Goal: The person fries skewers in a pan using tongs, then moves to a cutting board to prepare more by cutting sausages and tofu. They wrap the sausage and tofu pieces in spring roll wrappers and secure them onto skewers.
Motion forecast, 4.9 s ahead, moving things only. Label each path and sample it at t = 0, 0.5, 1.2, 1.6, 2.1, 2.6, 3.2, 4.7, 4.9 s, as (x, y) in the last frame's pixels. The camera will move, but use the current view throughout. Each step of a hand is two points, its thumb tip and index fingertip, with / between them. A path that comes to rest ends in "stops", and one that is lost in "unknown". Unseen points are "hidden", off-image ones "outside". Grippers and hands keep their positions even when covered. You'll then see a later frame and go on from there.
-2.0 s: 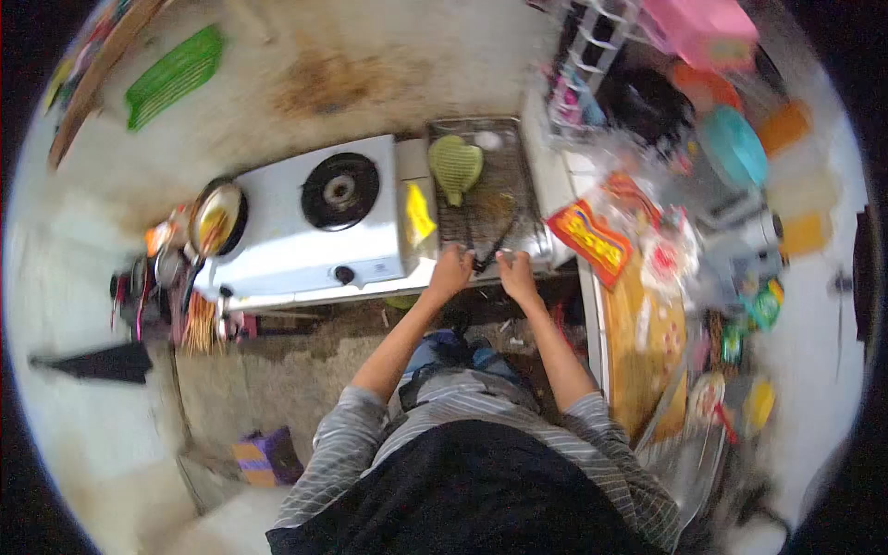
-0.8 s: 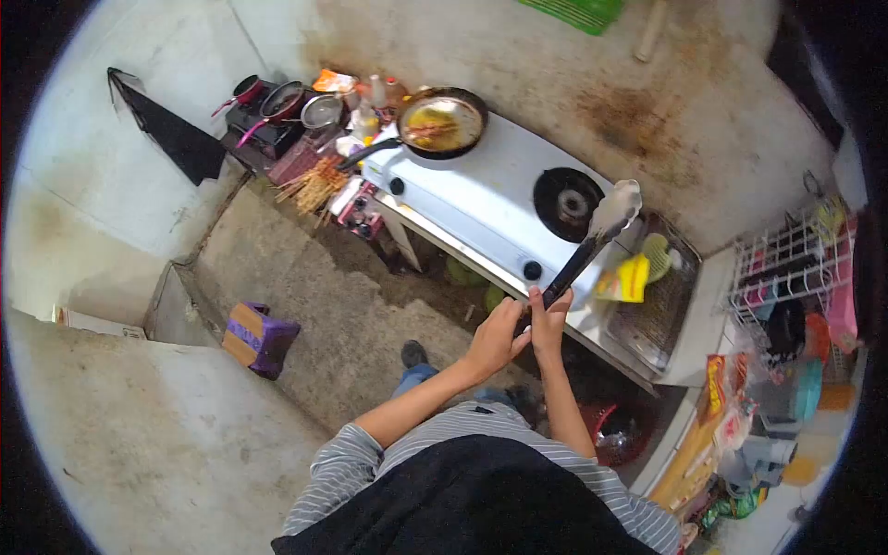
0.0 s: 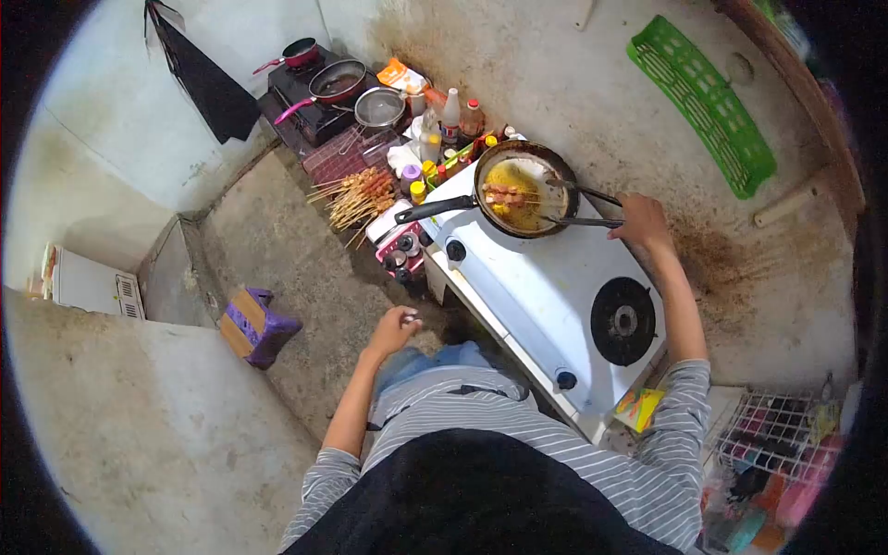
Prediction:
black-handled metal tongs: (586, 207) (561, 188) (571, 192) (574, 196) (571, 189) (540, 175) (558, 169) (572, 181) (575, 187)
pair of fried sausage skewers: (515, 198) (508, 188) (509, 175) (509, 171) (508, 173) (502, 165) (516, 156) (535, 163) (539, 169)
left hand: (419, 324)/(413, 313) (397, 328)/(391, 325) (372, 325)/(362, 327) stops
right hand: (613, 239)/(621, 204) (593, 203)/(600, 183) (599, 209)/(610, 198) (599, 219)/(611, 207) (594, 211)/(609, 191) (564, 191)/(575, 177) (584, 186)/(594, 168) (596, 202)/(609, 190) (598, 211)/(614, 197)

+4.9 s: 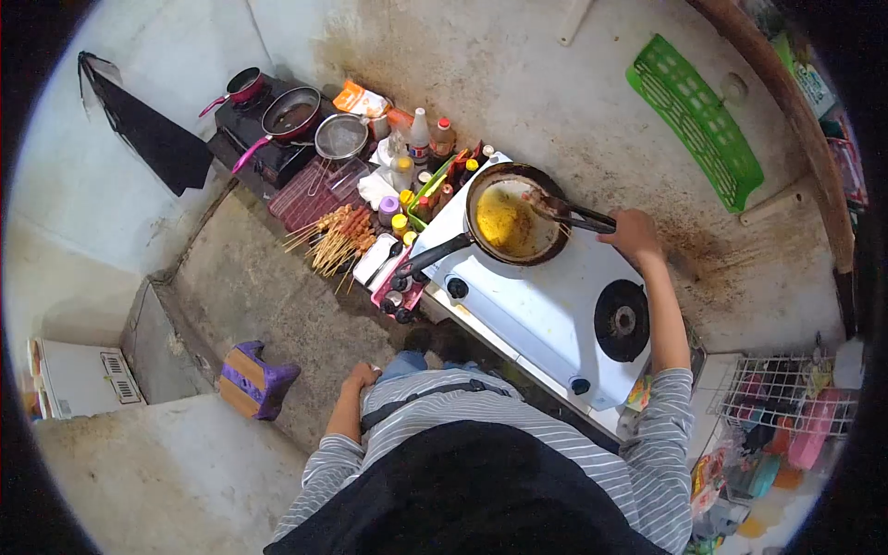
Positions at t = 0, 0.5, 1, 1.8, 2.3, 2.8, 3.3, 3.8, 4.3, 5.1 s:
black-handled metal tongs: (574, 215) (580, 222) (588, 233) (650, 429) (676, 470) (674, 436) (663, 432) (659, 420) (651, 432) (651, 432)
pair of fried sausage skewers: (538, 203) (545, 205) (551, 218) (638, 393) (672, 439) (664, 414) stops
left hand: (381, 372)/(371, 372) (382, 367)/(372, 368) (382, 366)/(371, 363) (403, 352)/(401, 348) (470, 380)/(465, 372) (514, 427)/(511, 419) (495, 416)/(489, 404) (477, 409)/(473, 398) (486, 392)/(482, 382) (523, 438)/(518, 438)
right hand: (602, 241)/(614, 222) (604, 249)/(617, 229) (609, 262)/(623, 242) (646, 462)/(660, 459) (670, 496)/(679, 495) (669, 451)/(676, 454) (660, 446)/(667, 459) (651, 424)/(662, 441) (624, 464)/(627, 466) (450, 514)/(447, 517)

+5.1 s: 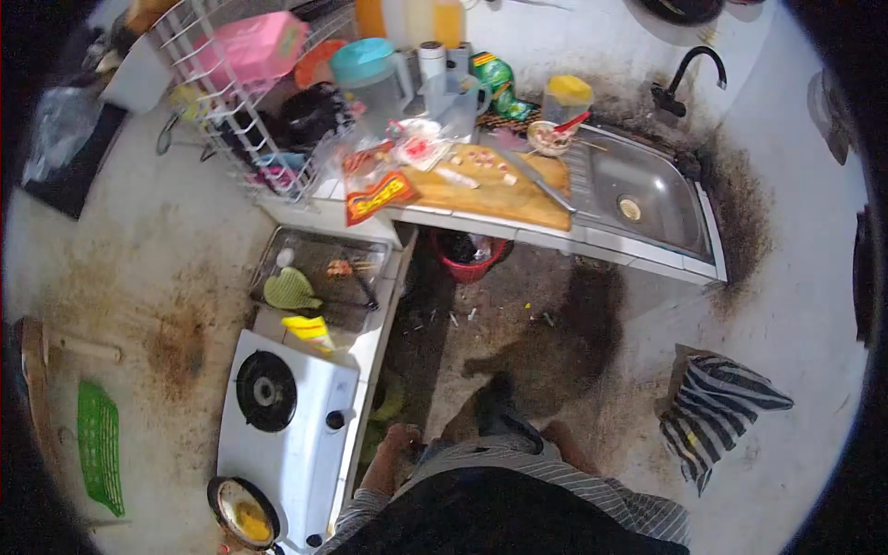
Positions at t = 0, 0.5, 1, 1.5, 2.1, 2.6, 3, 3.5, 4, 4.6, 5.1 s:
skewer of wrapped sausage slices: (549, 139) (549, 139) (549, 139) (555, 136) (558, 125) (557, 115) (545, 125) (514, 106) (427, 219) (362, 543) outside
skewer of wrapped sausage slices: (558, 133) (558, 133) (558, 133) (564, 129) (564, 131) (553, 125) (550, 124) (547, 116) (486, 182) (344, 473) (275, 522)
left hand: (421, 431)/(425, 431) (541, 280)/(537, 287) (549, 152)/(557, 160) (560, 148)/(567, 158) (566, 136)/(573, 142) (557, 128)/(562, 138) (532, 136)/(537, 145) (522, 142)/(529, 153) (513, 255)/(511, 250) (438, 540)/(433, 532) outside
right hand: (548, 432)/(556, 428) (575, 292)/(570, 294) (588, 129)/(589, 122) (590, 132)/(588, 133) (586, 134)/(584, 134) (583, 136)/(580, 136) (578, 136)/(576, 136) (579, 131)/(575, 132) (539, 195)/(534, 198) (394, 477)/(391, 477) (301, 519)/(299, 515)

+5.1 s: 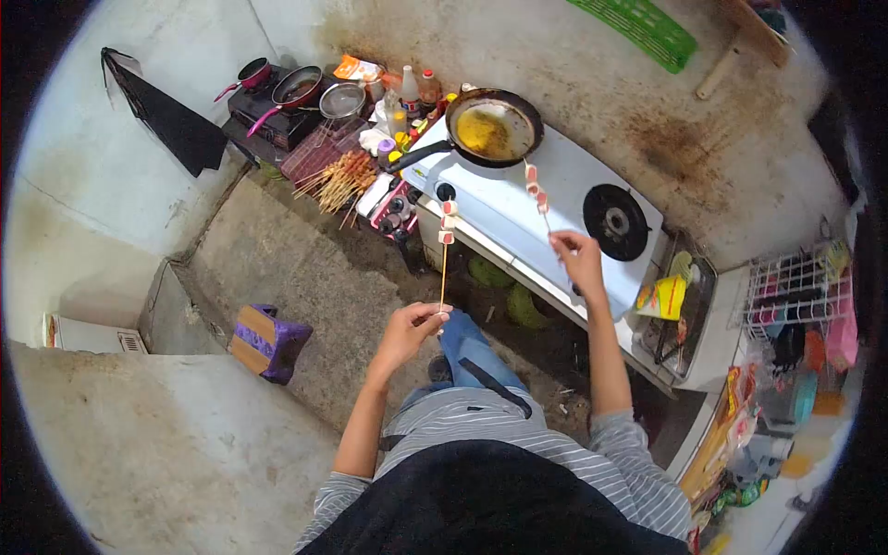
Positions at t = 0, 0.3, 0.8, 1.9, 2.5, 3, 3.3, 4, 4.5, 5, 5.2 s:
skewer of wrapped sausage slices: (447, 234) (427, 168) (412, 143) (489, 117) (489, 123) (486, 128) (493, 119) (477, 135) stops
skewer of wrapped sausage slices: (538, 194) (495, 121) (481, 128) stops
left hand: (444, 317)/(447, 310) (426, 232)/(428, 229) (410, 182)/(412, 180) (404, 202)/(405, 206) (356, 279)/(347, 290) (362, 266)/(356, 273) (359, 278)/(355, 285) (360, 285)/(357, 292) (359, 275)/(352, 282) (364, 277)/(362, 271) (370, 276)/(373, 265)
right hand: (553, 239)/(552, 236) (529, 131)/(529, 131) (511, 115)/(512, 118) (508, 127)/(509, 128) (516, 133)/(516, 137) (517, 134)/(517, 136) (527, 121)/(528, 124) (508, 121)/(509, 121) (546, 115)/(551, 110) (479, 360)/(483, 356) (444, 426)/(451, 422)

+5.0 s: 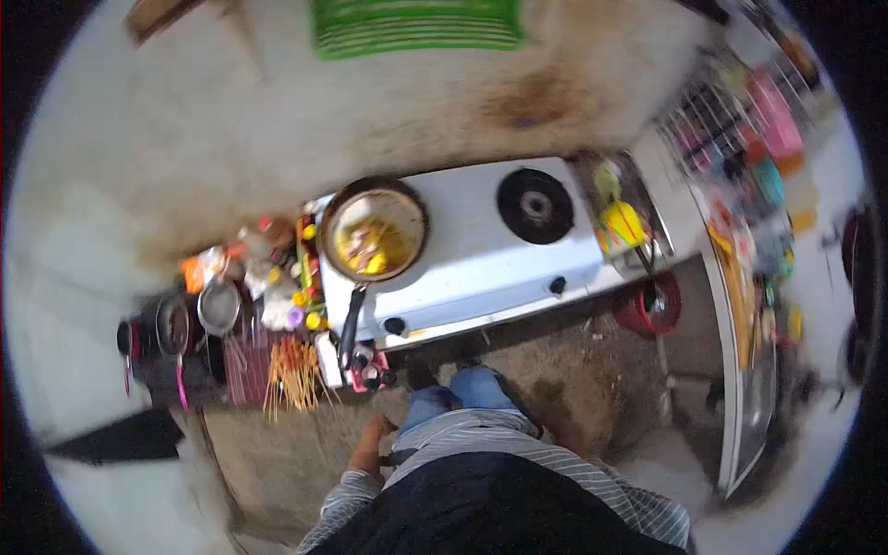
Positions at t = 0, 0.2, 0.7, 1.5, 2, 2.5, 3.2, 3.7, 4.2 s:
sausage rolled in spring roll wrapper: hidden hidden (742, 285) (742, 285) (744, 284) (757, 288) (775, 298) (779, 296) (783, 299)
left hand: (397, 432)/(388, 427) (403, 429)/(393, 418) (546, 368)/(542, 362) (751, 280)/(749, 279) (755, 264)/(754, 259) (761, 283)/(759, 286) (781, 288)/(780, 293) (786, 288)/(783, 293) (788, 292)/(787, 294)
right hand: (537, 402)/(536, 396) (553, 453)/(554, 446) (600, 445)/(602, 440) (751, 304)/(756, 301) (750, 290)/(749, 287) (766, 299)/(764, 294) (789, 336)/(789, 336) (787, 334)/(784, 336) (800, 345)/(796, 345)

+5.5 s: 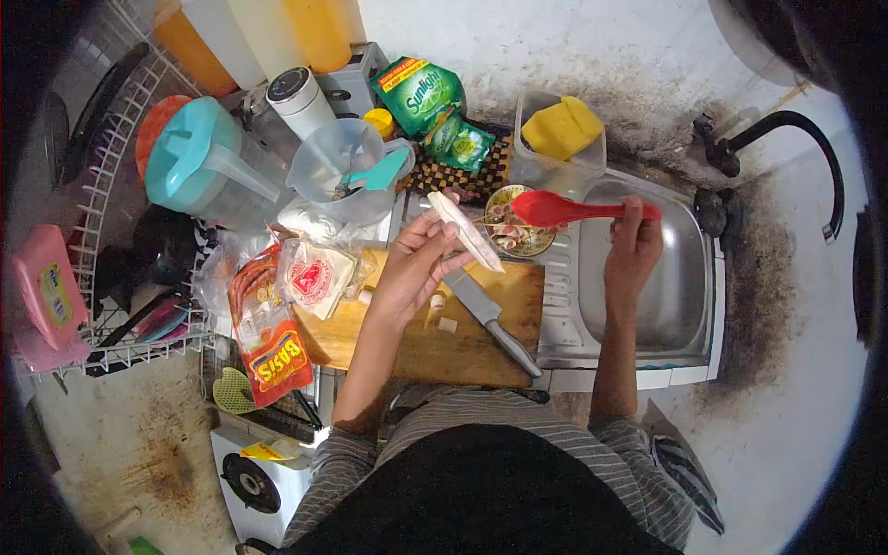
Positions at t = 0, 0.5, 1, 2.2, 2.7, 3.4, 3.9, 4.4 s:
sausage rolled in spring roll wrapper: (466, 232) (476, 247) (474, 245) (454, 234) (454, 233) (446, 233) (460, 239) (487, 249)
red plastic spoon: (577, 211) (561, 218) (554, 228) (539, 266) (544, 257) (580, 218) (555, 220) (537, 228)
left hand: (447, 226)/(453, 201) (460, 242)/(466, 213) (464, 241)/(468, 214) (443, 234)/(444, 196) (441, 231)/(444, 197) (425, 228)/(436, 211) (438, 231)/(451, 213) (469, 245)/(473, 225)
right hand: (637, 200)/(621, 202) (636, 198)/(619, 198) (596, 222)/(601, 212) (549, 312)/(577, 294) (555, 288)/(572, 270) (606, 226)/(604, 221) (569, 229)/(589, 216) (507, 282)/(532, 241)

